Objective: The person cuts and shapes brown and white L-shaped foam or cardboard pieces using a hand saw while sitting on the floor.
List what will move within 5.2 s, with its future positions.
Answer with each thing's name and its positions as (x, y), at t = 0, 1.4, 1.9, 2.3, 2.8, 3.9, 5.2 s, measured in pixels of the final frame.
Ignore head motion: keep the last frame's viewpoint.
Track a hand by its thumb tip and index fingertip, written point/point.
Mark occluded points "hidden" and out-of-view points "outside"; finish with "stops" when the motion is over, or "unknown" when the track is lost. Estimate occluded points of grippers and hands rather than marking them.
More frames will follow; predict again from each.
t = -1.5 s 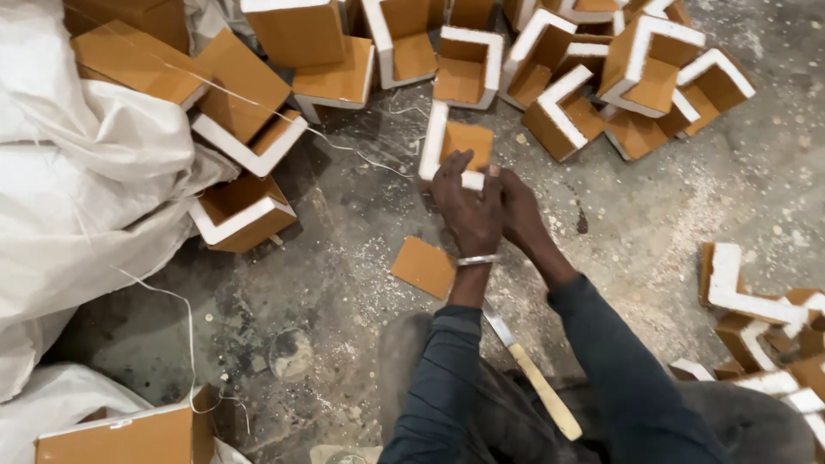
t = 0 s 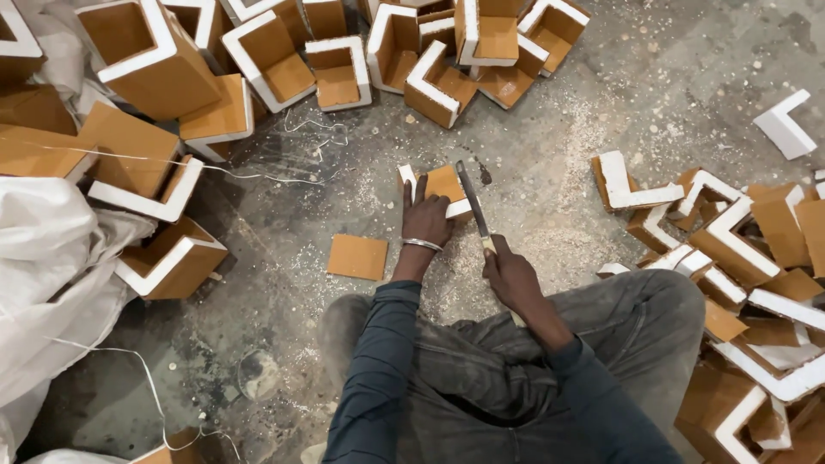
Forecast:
brown and white foam corner piece: (436, 192) (439, 192) (436, 191) (433, 192) (433, 192) (433, 198) (440, 247)
saw knife with pale wooden handle: (486, 240) (478, 246) (476, 238) (478, 257) (479, 259) (479, 263) (481, 281)
right hand: (487, 252)/(489, 243) (473, 254)/(482, 247) (472, 249)/(479, 236) (476, 270)/(481, 259) (472, 269)/(478, 259) (472, 273)/(476, 259) (467, 266)/(470, 262)

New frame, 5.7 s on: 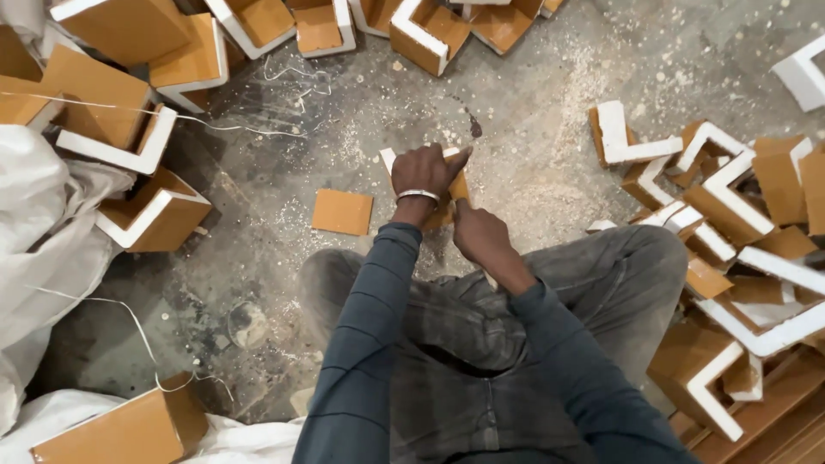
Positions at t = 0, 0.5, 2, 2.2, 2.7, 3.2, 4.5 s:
saw knife with pale wooden handle: (469, 232) (465, 220) (473, 234) (474, 246) (468, 239) (472, 235) (473, 250)
left hand: (469, 150)/(435, 166) (466, 147)/(434, 163) (450, 126)/(423, 146) stops
right hand: (458, 217)/(462, 215) (459, 218)/(462, 214) (477, 247)/(480, 237) (474, 259)/(483, 250) (469, 253)/(477, 243) (472, 249)/(478, 242) (474, 262)/(478, 247)

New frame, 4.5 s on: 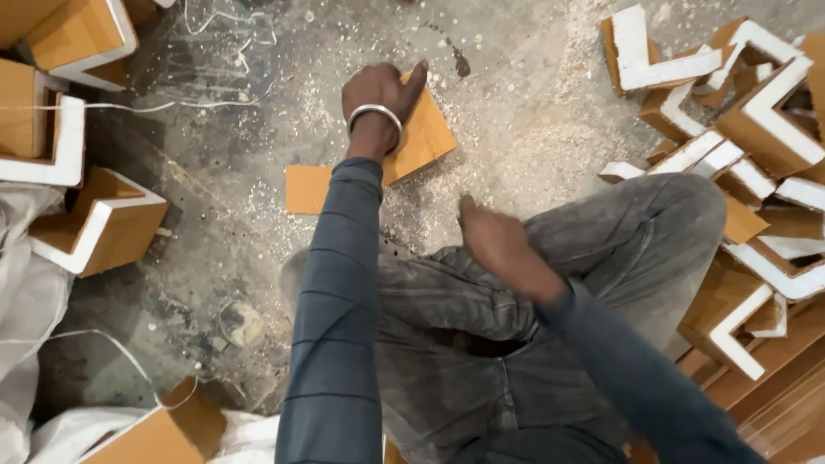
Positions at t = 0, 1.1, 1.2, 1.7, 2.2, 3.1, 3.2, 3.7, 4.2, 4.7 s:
brown and white foam corner piece: (415, 133) (416, 133) (415, 129) (414, 132) (414, 133) (382, 114) (381, 112) (382, 123) (374, 123) (368, 114)
saw knife with pale wooden handle: (463, 206) (445, 176) (444, 170) (441, 172) (438, 170) (438, 211) (444, 214) (446, 224) (436, 203) (464, 233)
left hand: (424, 61)/(395, 91) (422, 61)/(395, 93) (419, 61)/(392, 89) (418, 57)/(390, 86) (421, 58)/(393, 81) (429, 120)/(384, 75) (429, 119)/(383, 77) (419, 110)/(375, 75) (410, 106)/(369, 74) (403, 111)/(365, 70)
right hand: (466, 219)/(468, 201) (446, 186)/(449, 172) (443, 182)/(446, 168) (443, 181)/(445, 169) (439, 184)/(440, 176) (440, 220)/(442, 206) (444, 231)/(449, 220) (445, 232)/(447, 216) (443, 217)/(445, 207) (431, 183)/(439, 133)

